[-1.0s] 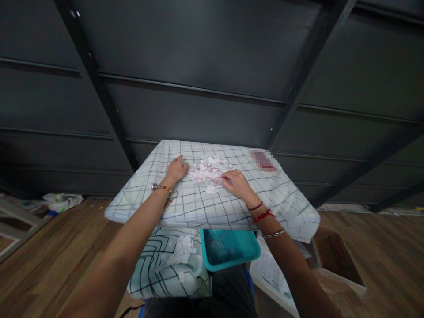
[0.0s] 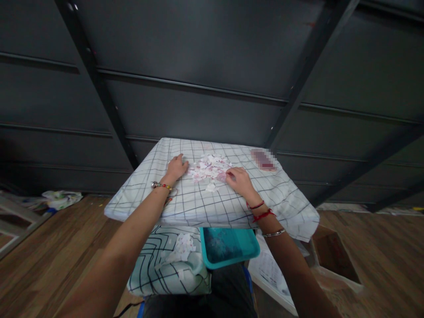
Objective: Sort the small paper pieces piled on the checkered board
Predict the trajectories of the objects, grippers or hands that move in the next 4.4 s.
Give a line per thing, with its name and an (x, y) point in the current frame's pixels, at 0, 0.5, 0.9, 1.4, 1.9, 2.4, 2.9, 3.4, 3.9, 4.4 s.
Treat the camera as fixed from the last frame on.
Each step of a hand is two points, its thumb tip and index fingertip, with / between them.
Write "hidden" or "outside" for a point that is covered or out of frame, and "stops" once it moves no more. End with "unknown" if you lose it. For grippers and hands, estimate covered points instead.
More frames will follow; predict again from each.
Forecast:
translucent pink plastic scraper: (222, 177) (219, 179) (217, 181) (218, 179) (211, 187) (209, 191) (205, 194) (188, 210) (195, 200) (205, 196)
small clump of white paper scraps: (211, 187) (211, 187) (211, 187) (211, 187) (210, 194) (207, 197) (201, 204) (189, 220) (180, 245) (180, 245)
right hand: (227, 176)/(225, 178) (225, 178)/(222, 180) (224, 180)/(221, 181) (224, 179)/(220, 180) (217, 185)/(215, 186) (213, 192)/(213, 195) (210, 194)/(209, 198) (193, 210)/(195, 216) (203, 198)/(202, 201) (213, 193)/(211, 195)

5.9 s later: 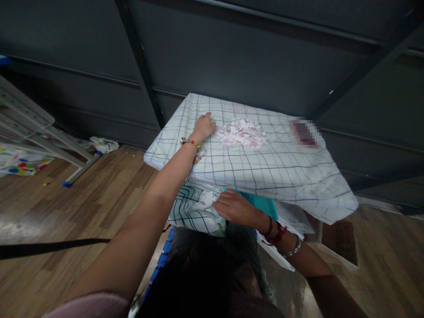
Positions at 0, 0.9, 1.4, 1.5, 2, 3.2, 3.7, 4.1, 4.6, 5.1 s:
translucent pink plastic scraper: (209, 205) (197, 207) (197, 201) (209, 192) (267, 138) (252, 137) (247, 137) (248, 140) (248, 142) (253, 140)
right hand: (215, 210)/(218, 213) (202, 207)/(203, 207) (204, 199)/(204, 201) (216, 191)/(213, 193) (276, 137)/(271, 138) (259, 137)/(254, 136) (255, 139)/(250, 138) (255, 139)/(250, 139) (255, 141)/(251, 142) (261, 140)/(256, 141)

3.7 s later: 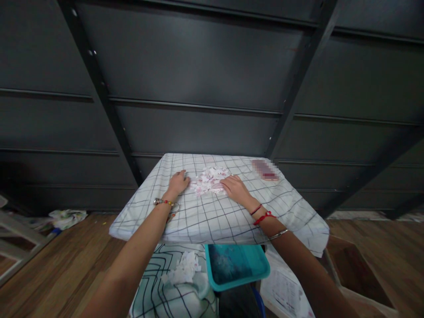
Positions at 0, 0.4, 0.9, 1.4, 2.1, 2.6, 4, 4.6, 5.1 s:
translucent pink plastic scraper: (217, 185) (218, 187) (219, 189) (222, 186) (223, 192) (236, 197) (239, 221) (242, 214) (231, 200)
right hand: (223, 185)/(220, 185) (223, 186)/(221, 186) (224, 187)/(221, 188) (228, 185)/(225, 187) (230, 189)/(226, 191) (243, 196)/(240, 198) (247, 219)/(246, 224) (251, 213)/(248, 215) (238, 199)/(235, 200)

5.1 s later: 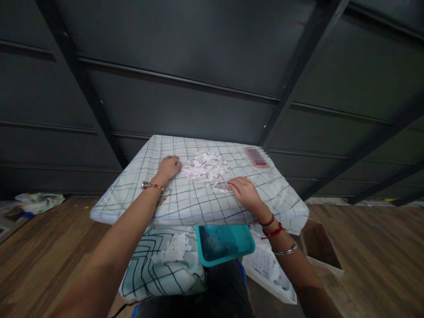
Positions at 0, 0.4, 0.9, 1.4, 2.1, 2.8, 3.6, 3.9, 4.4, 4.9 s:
translucent pink plastic scraper: (223, 185) (219, 184) (213, 184) (213, 181) (215, 186) (215, 190) (214, 185) (213, 187) (218, 180) (216, 192)
right hand: (231, 185)/(227, 186) (225, 184)/(223, 185) (218, 183)/(215, 184) (220, 181)/(217, 181) (222, 186)/(220, 189) (223, 187)/(221, 192) (220, 184)/(220, 186) (220, 185)/(219, 188) (225, 180)/(223, 181) (224, 193)/(222, 197)

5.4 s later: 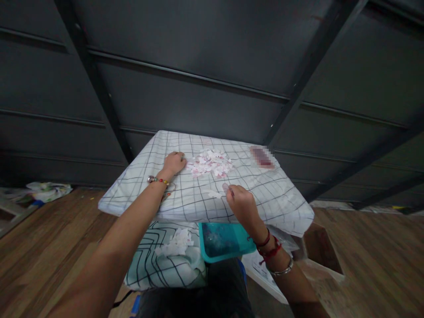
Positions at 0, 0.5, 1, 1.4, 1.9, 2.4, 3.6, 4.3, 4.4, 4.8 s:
translucent pink plastic scraper: (226, 188) (211, 180) (203, 193) (215, 192) (200, 184) (192, 196) (218, 171) (222, 164) stops
small clump of white paper scraps: (213, 194) (213, 194) (199, 198) (193, 200) (193, 200) (188, 202) (182, 239) hidden hidden hidden
right hand: (229, 188)/(229, 194) (218, 183)/(216, 186) (210, 194)/(209, 197) (218, 191)/(218, 197) (206, 188)/(205, 191) (199, 197)/(198, 199) (223, 169)/(220, 170) (230, 163)/(226, 164) (231, 163)/(227, 163) (234, 164)/(227, 163)

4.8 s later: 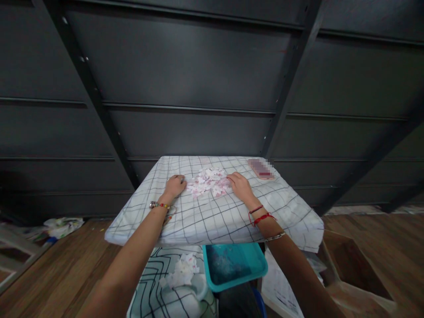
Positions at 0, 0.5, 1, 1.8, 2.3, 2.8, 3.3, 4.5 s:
translucent pink plastic scraper: (224, 182) (229, 180) (229, 182) (233, 179) (231, 181) (226, 187) (223, 187) (226, 195)
right hand: (232, 180)/(225, 179) (236, 178)/(231, 179) (239, 181)/(231, 180) (239, 178)/(235, 178) (238, 179)/(233, 179) (232, 183)/(228, 186) (231, 184)/(227, 186) (232, 192)/(229, 196)

